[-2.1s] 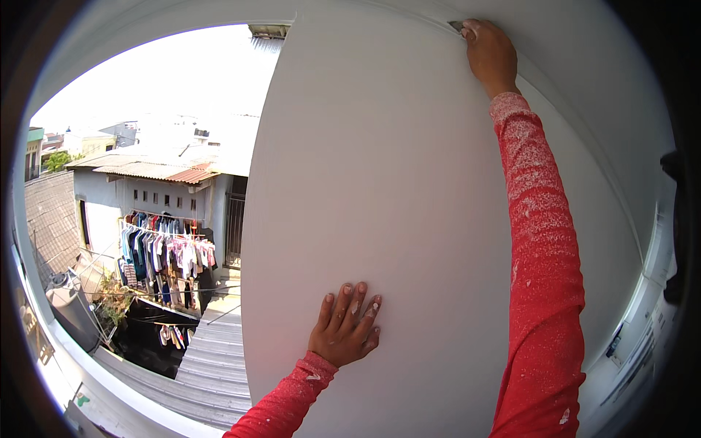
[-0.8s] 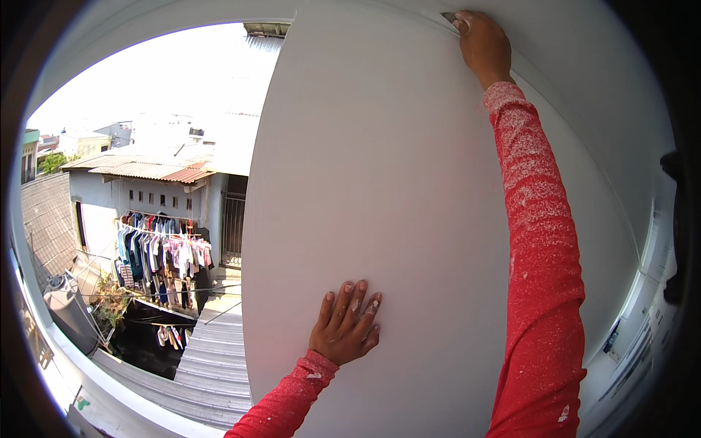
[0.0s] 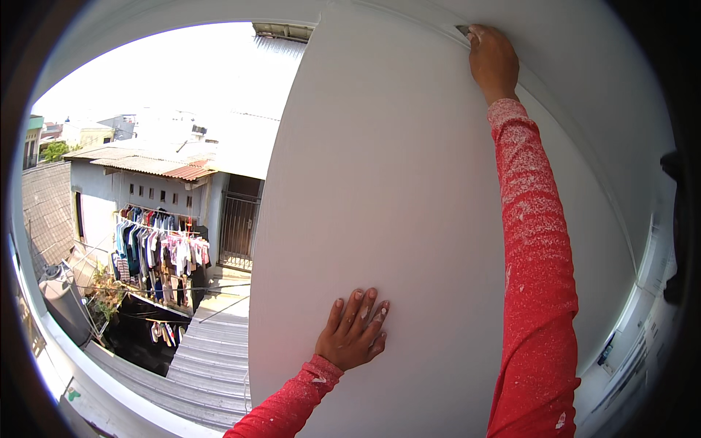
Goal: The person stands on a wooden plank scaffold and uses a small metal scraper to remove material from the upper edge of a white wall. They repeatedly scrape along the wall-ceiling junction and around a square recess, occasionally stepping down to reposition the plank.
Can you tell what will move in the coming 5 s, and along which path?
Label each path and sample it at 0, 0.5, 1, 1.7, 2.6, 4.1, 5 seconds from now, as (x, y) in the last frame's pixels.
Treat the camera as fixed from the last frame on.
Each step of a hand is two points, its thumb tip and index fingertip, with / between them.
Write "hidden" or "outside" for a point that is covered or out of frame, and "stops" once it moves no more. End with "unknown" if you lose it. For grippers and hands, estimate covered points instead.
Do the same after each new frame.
small metal scraper: (463, 31) (461, 28) (463, 23) (454, 25) (440, 23) (467, 38) (447, 5)
right hand: (479, 33)/(477, 25) (472, 28)/(471, 22) (467, 29)/(467, 27) (467, 25)/(466, 20) (456, 22)/(453, 17) (480, 39)/(476, 34) (451, 14)/(451, 10)

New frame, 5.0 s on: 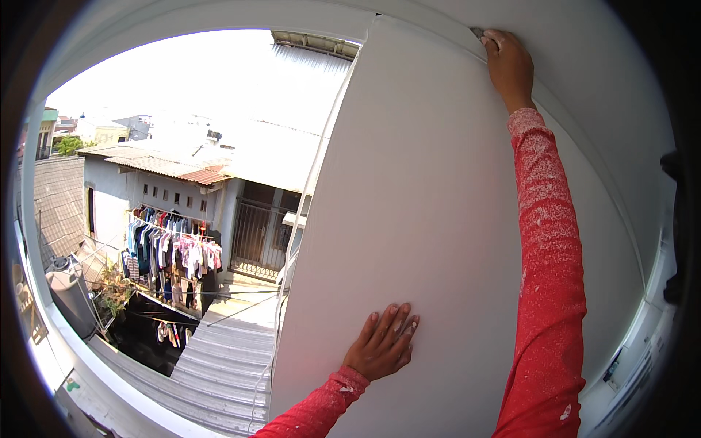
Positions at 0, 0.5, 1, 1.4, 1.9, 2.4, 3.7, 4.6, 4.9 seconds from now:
small metal scraper: (479, 33) (420, 12) (413, 17) (475, 48) (521, 70) (496, 59) (576, 136) (363, 181) (202, 236)
left hand: (407, 345)/(413, 319) (412, 346)/(417, 317) (412, 346)/(418, 318) (407, 344)/(412, 319) (402, 342)/(406, 318) (399, 341)/(405, 316) (394, 339)/(398, 316) (396, 339)/(402, 314) (393, 333)/(403, 307)
right hand: (483, 42)/(481, 37) (433, 10)/(434, 6) (426, 13)/(428, 8) (488, 46)/(486, 40) (524, 73)/(523, 67) (505, 62)/(501, 55) (584, 142)/(582, 137) (462, 71)/(469, 72) (197, 280)/(201, 273)

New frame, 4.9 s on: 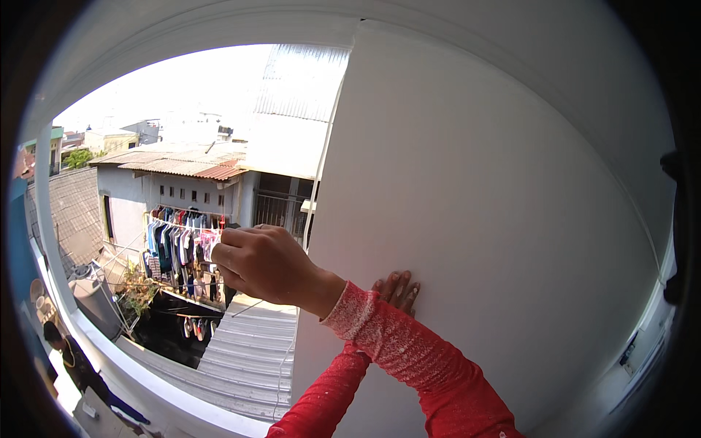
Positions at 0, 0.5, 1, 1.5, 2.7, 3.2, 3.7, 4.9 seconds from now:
small metal scraper: (231, 228) outside outside hidden outside hidden hidden hidden
left hand: (399, 306)/(407, 282) (353, 436)/outside outside unknown
right hand: (228, 263)/(231, 257) outside outside outside outside unknown

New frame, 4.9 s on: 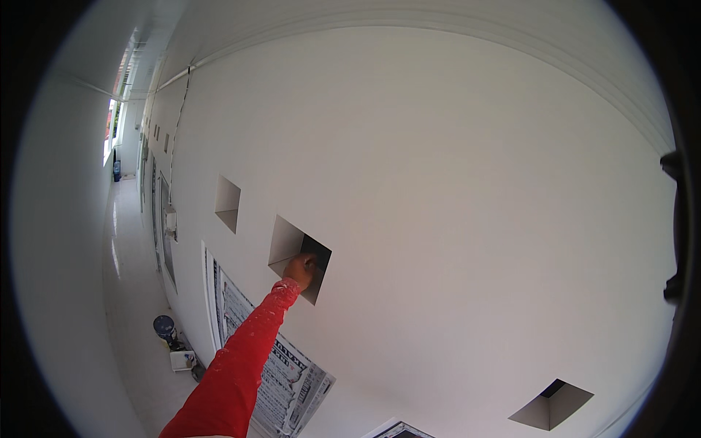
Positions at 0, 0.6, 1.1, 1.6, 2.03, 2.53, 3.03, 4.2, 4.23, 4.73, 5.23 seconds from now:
small metal scraper: hidden (463, 37) (456, 21) (451, 22) (451, 20) (448, 23) (450, 17) (440, 29) (435, 22) (374, 11) (359, 18)
left hand: (314, 263)/(315, 257) (329, 276)/(322, 274) (327, 274)/(320, 277) (328, 277)/(322, 278) (327, 277)/(321, 277) (328, 277)/(323, 278) (328, 278)/(323, 279) (330, 280)/(325, 283) (330, 280)/(325, 282) (335, 283)/(327, 285) (338, 287)/(329, 283)
right hand: outside (475, 38)/(476, 39) (468, 21)/(465, 18) (464, 19)/(465, 17) (463, 17)/(463, 16) (457, 17)/(460, 13) (456, 17)/(460, 13) (445, 24)/(448, 24) (440, 19)/(444, 19) (379, 8)/(383, 7) (363, 11)/(367, 8)

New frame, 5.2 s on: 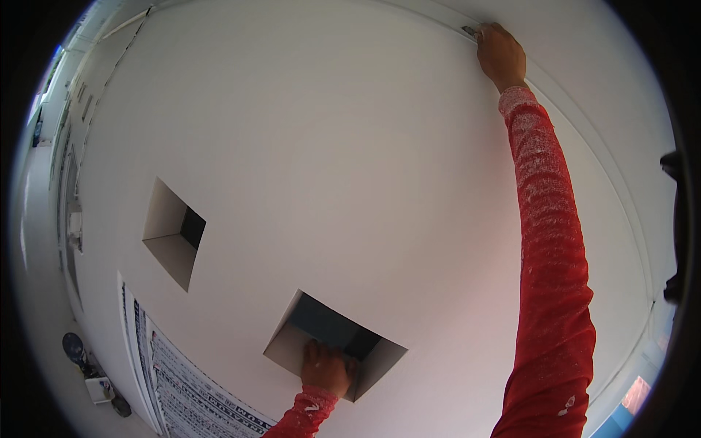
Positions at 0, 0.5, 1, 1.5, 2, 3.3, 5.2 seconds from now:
small metal scraper: (470, 32) (464, 31) (480, 27) (574, 103) (564, 111) hidden hidden
left hand: (351, 361)/(335, 355) (350, 361)/(332, 354) (350, 358)/(332, 355) (344, 358)/(328, 356) (337, 354)/(320, 353) outside unknown
right hand: (485, 30)/(485, 29) (476, 30)/(477, 29) (482, 30)/(481, 27) (576, 107)/(575, 103) (574, 117)/(572, 110) unknown

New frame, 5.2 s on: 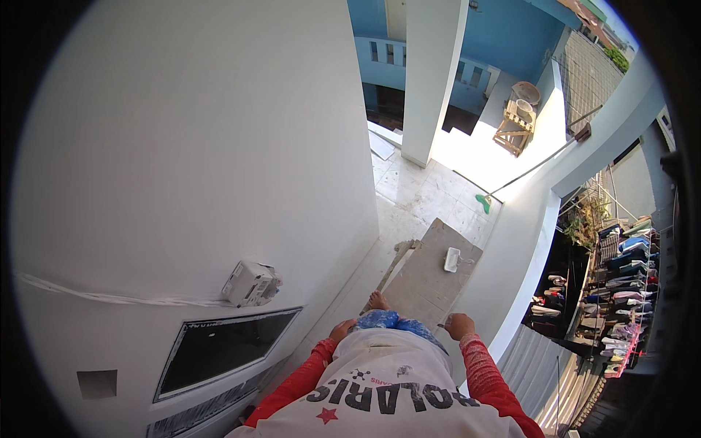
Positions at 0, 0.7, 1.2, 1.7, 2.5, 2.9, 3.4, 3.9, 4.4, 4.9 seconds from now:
small metal scraper: (441, 325) (390, 151) hidden hidden hidden hidden hidden hidden hidden hidden
left hand: (359, 334)/(357, 321) (234, 115)/(234, 126) unknown
right hand: (446, 323)/(450, 325) (398, 151)/(393, 154) unknown

